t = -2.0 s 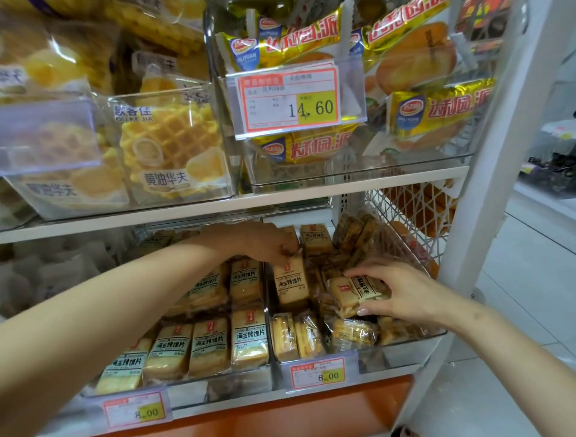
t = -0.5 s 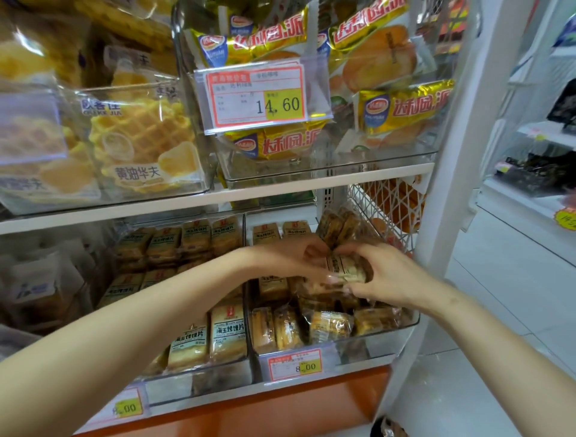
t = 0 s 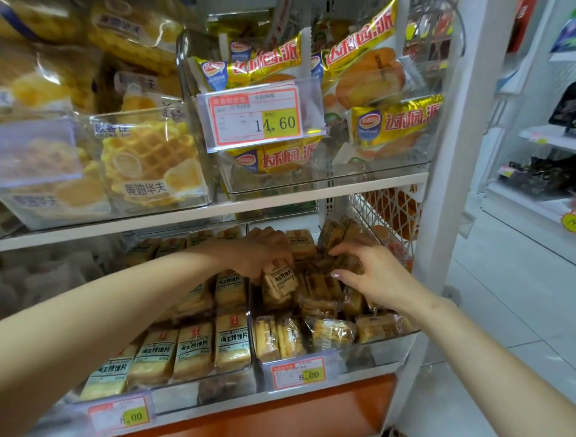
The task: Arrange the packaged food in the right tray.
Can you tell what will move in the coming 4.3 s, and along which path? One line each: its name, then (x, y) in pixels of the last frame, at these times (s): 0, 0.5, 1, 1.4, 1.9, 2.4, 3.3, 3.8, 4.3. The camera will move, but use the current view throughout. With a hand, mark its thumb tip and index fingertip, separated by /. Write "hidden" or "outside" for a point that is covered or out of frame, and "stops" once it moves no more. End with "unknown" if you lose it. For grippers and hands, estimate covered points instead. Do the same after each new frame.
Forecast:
wrapped toasted bun slice packet: (351, 234) (351, 234) (351, 234) (342, 237) (330, 240) (316, 244) (234, 237) (235, 236) (292, 250)
wrapped toasted bun slice packet: (331, 235) (331, 235) (331, 235) (332, 238) (323, 233) (298, 243) (245, 245) (249, 243) (280, 235)
left hand: (260, 282)/(292, 261) (270, 300)/(294, 277) (274, 260)/(276, 243) (274, 259)/(279, 247) (257, 257)/(260, 252) (292, 262)/(273, 222) (242, 255)/(220, 226) (246, 252)/(225, 226) (283, 250)/(262, 234)
right hand: (329, 269)/(325, 249) (336, 269)/(332, 256) (341, 268)/(337, 252) (334, 221)/(346, 214) (313, 226)/(334, 202) (305, 240)/(308, 203) (329, 292)/(314, 264) (334, 299)/(310, 260) (264, 287)/(291, 213)

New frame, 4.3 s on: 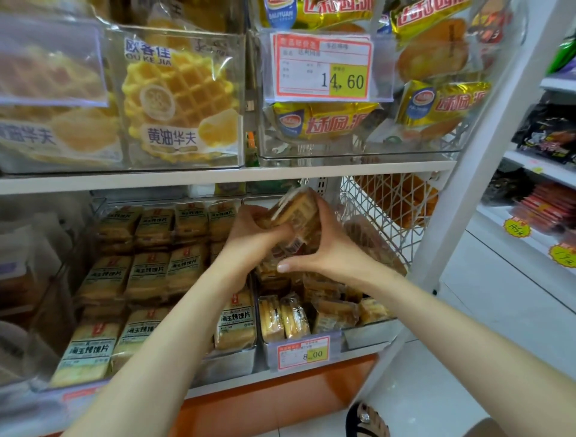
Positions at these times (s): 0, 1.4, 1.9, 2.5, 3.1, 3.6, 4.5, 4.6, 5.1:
wrapped toasted bun slice packet: (304, 229) (329, 234) (337, 203) (321, 221) (315, 222) hidden hidden hidden (315, 229)
wrapped toasted bun slice packet: (292, 213) (289, 229) (247, 216) (237, 208) (269, 221) (288, 231) (310, 265) (319, 255) (342, 211)
left hand: (296, 228)/(271, 210) (288, 220)/(290, 220) (258, 212)/(253, 201) (236, 202)/(239, 193) (266, 224)/(257, 199) (292, 247)/(279, 196) (312, 243)/(298, 232) (310, 239)/(300, 231) (255, 227)/(258, 222)
right hand: (277, 265)/(304, 190) (320, 262)/(328, 220) (329, 225)/(336, 191) (326, 232)/(314, 212) (309, 239)/(302, 217) (308, 248)/(300, 215) (317, 293)/(308, 228) (322, 286)/(315, 225) (351, 224)/(342, 200)

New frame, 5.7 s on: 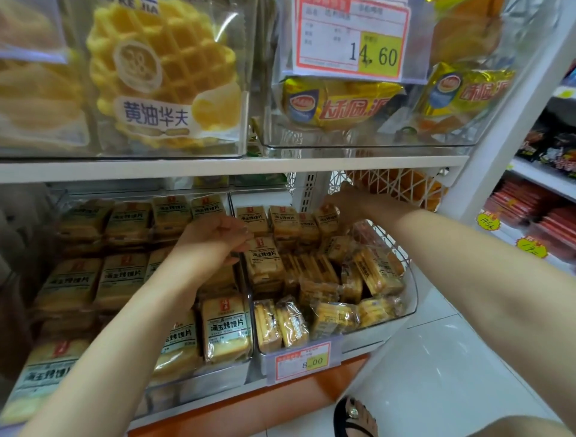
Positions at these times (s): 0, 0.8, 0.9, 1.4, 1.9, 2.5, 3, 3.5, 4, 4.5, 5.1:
wrapped toasted bun slice packet: (338, 248) (339, 244) (337, 242) (332, 233) (337, 244) (364, 257) (340, 285) (340, 209) (308, 219) (305, 217) (304, 218)
left hand: (245, 226)/(249, 223) (270, 230)/(273, 226) (273, 229)/(277, 225) (333, 237)/(322, 228) (349, 259)/(319, 217) (352, 295)/(323, 202) (326, 328)/(333, 252) (342, 229)/(328, 192) (306, 233)/(298, 203) (297, 236)/(288, 200) (312, 228)/(299, 200)
right hand: (344, 233)/(321, 208) (332, 264)/(326, 239) (327, 255)/(330, 241) (327, 254)/(333, 197) (339, 276)/(348, 221) (381, 262)/(369, 222) (359, 269)/(329, 249) (377, 261)/(372, 244) (376, 276)/(366, 256) (371, 285)/(361, 256) (358, 286)/(365, 244)

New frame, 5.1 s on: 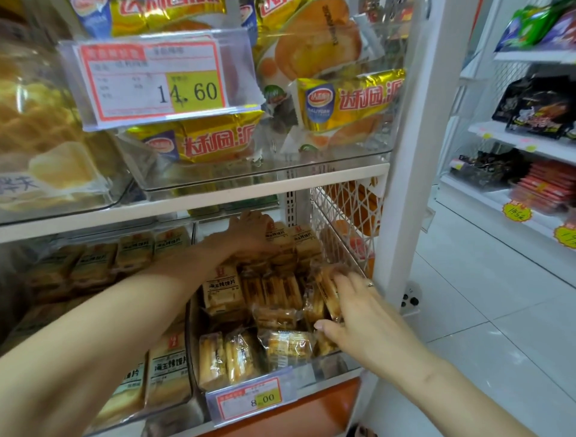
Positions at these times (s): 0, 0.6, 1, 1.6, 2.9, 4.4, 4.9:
wrapped toasted bun slice packet: (332, 290) (327, 290) (312, 279) (305, 221) (302, 231) stops
wrapped toasted bun slice packet: hidden hidden hidden hidden hidden (315, 262) (265, 288)
left hand: (283, 248)/(272, 220) (296, 246)/(292, 228) (299, 250)/(306, 257) (298, 202)/(295, 207) (258, 308)/(258, 285) (242, 287)/(247, 270) (249, 303)/(250, 253)
right hand: (309, 312)/(320, 264) (318, 302)/(320, 263) (304, 305)/(314, 247) (286, 318)/(282, 279) (305, 315)/(304, 290) (334, 280)/(302, 236) (268, 323)/(257, 254)

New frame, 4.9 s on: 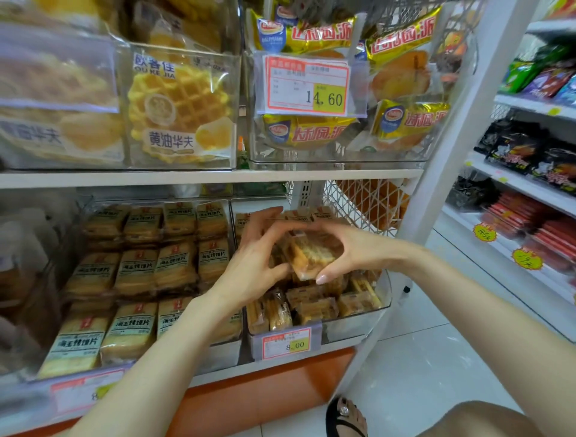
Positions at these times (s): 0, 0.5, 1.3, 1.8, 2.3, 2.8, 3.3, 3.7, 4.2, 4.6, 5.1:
wrapped toasted bun slice packet: (311, 254) (260, 233) (238, 244) (208, 237) (207, 238) (245, 234) (255, 241) (275, 258) (284, 275) (267, 276) (233, 257)
wrapped toasted bun slice packet: (334, 275) (334, 275) (331, 253) (284, 237) (258, 234) (257, 230) (256, 226) stops
wrapped toasted bun slice packet: hidden hidden hidden hidden hidden (313, 269) (323, 268) (322, 250) (295, 253) (272, 250) (235, 230)
left hand: (297, 265)/(308, 224) (262, 244)/(255, 220) (232, 247)/(222, 219) (203, 239)/(186, 213) (201, 238)/(185, 212) (238, 233)/(222, 211) (251, 238)/(238, 215) (264, 258)/(258, 230) (277, 271)/(268, 224) (260, 284)/(254, 238) (226, 257)/(210, 217)
right hand: (314, 281)/(301, 229) (357, 265)/(318, 256) (328, 243)/(332, 226) (282, 220)/(286, 220) (264, 252)/(263, 224) (318, 254)/(313, 247) (327, 281)/(307, 254) (329, 255)/(318, 230) (307, 266)/(298, 231) (302, 249)/(292, 223) (301, 263)/(296, 261)

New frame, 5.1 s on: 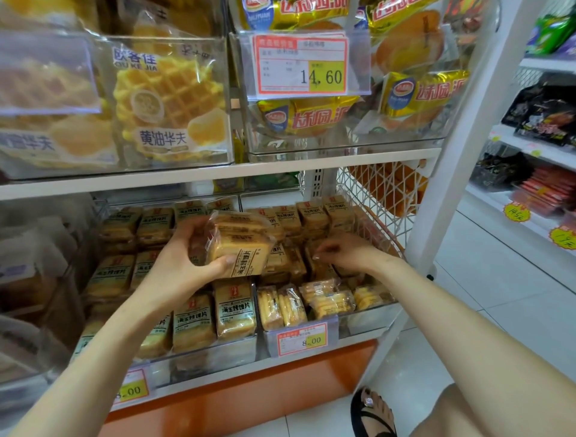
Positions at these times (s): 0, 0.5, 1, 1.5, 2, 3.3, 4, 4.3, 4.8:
wrapped toasted bun slice packet: (241, 254) (245, 257) (258, 254) (258, 258) (250, 256) (258, 258) (248, 257) (234, 247) (245, 251)
wrapped toasted bun slice packet: (241, 226) (249, 229) (257, 226) (258, 228) (249, 227) (257, 229) (248, 228) (234, 218) (247, 222)
wrapped toasted bun slice packet: (318, 259) (318, 254) (327, 234) (341, 256) (341, 261) (331, 264) (341, 256) hidden hidden
wrapped toasted bun slice packet: (296, 263) (296, 263) (296, 263) (296, 263) (296, 263) (296, 263) (296, 263) (305, 261) (317, 262)
left hand: (234, 254)/(216, 215) (243, 256)/(226, 211) (253, 254)/(235, 213) (254, 258)/(236, 212) (246, 257)/(225, 211) (255, 259)/(235, 212) (247, 259)/(226, 212) (233, 245)/(212, 202) (241, 250)/(221, 207)
right hand: (314, 256)/(310, 254) (305, 265)/(318, 248) (336, 244)/(329, 221) (350, 246)/(333, 254) (351, 275)/(329, 237) (344, 280)/(315, 245) (343, 258)/(319, 249) (344, 260)/(307, 261) (319, 275)/(309, 249)

